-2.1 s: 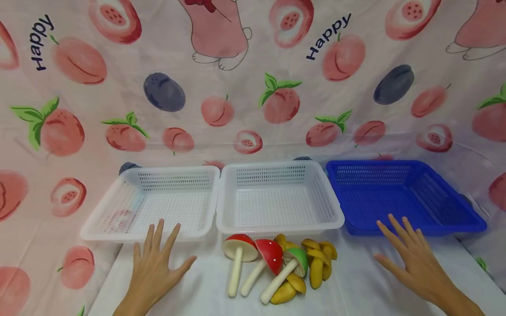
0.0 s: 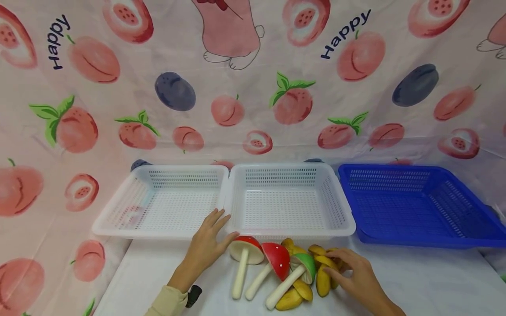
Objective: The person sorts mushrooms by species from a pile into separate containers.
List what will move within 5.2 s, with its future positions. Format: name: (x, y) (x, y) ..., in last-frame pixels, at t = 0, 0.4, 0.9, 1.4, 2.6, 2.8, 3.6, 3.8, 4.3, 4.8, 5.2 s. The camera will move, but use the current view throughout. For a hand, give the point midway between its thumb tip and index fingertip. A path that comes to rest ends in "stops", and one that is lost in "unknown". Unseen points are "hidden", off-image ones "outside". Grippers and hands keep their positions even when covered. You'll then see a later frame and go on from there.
yellow toy mushroom: (323, 276) (334, 262) (356, 237) (367, 222) (369, 210) (368, 213) (367, 219) stops
right hand: (325, 262) (338, 248) (360, 224) (370, 210) (367, 197) (364, 200) (364, 209) (365, 208) (368, 205) (370, 213) (366, 224)

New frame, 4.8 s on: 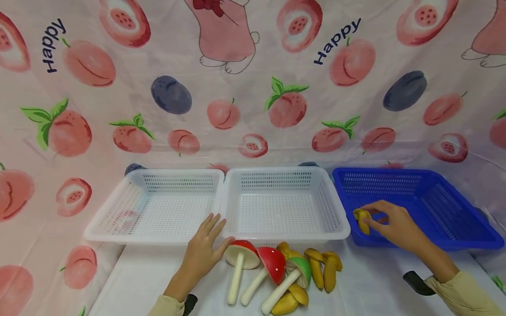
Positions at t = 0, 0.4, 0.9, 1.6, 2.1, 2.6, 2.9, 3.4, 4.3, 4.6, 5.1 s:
yellow toy mushroom: (330, 271) (330, 271) (330, 271) (330, 271) (330, 271) (328, 270) (331, 270) (341, 269) (362, 265) (368, 258) (379, 245)
right hand: (363, 215) (359, 226) (349, 239) (338, 253) (330, 257) (326, 255) (330, 253) (339, 252) (359, 246) (365, 239) (377, 227)

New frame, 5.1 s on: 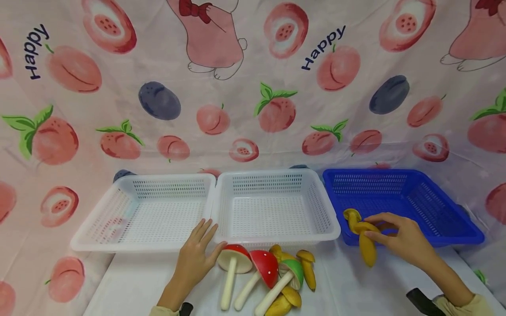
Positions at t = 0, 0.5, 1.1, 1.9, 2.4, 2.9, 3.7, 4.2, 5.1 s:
yellow toy mushroom: (367, 243) (377, 229) (379, 217) (374, 215) (373, 220) (371, 223) (378, 223) stops
right hand: (365, 226) (376, 214) (379, 204) (372, 203) (372, 211) (371, 214) (374, 211) (370, 214) (353, 232)

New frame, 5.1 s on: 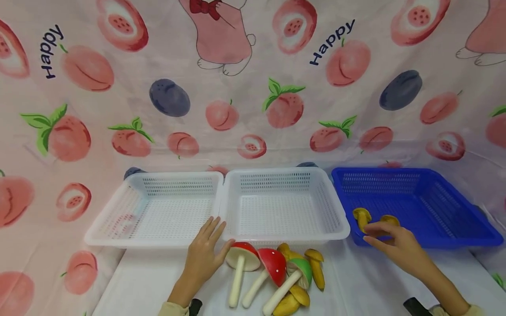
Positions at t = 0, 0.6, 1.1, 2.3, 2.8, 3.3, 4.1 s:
yellow toy mushroom: (317, 269) (317, 269) (317, 269) (317, 267) (326, 269) (344, 268) (361, 249)
right hand: (363, 233) (341, 248) (325, 255) (316, 255) (325, 255) (342, 254) (362, 236)

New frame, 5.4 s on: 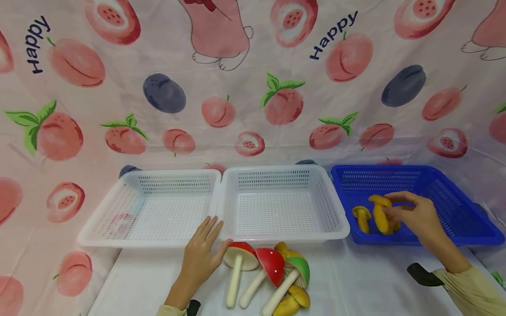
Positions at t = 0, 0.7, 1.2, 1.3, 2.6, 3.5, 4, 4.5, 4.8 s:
right hand: (384, 201) (382, 205) (381, 211) (382, 211) (368, 218) (340, 249) (324, 266) (307, 289) (300, 297)

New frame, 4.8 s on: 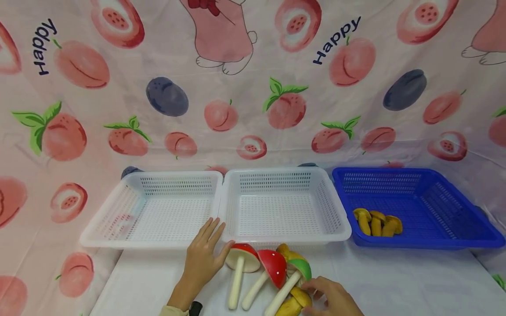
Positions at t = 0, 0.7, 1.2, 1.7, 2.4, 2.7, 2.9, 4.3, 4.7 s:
plump yellow toy mushroom: (293, 304) (294, 304) (294, 305) (307, 297) (339, 263) (355, 247) (362, 241) (406, 221) (411, 226)
right hand: (301, 299) (299, 299) (298, 300) (313, 287) (345, 256) (363, 242) (370, 236) (410, 215) (414, 219)

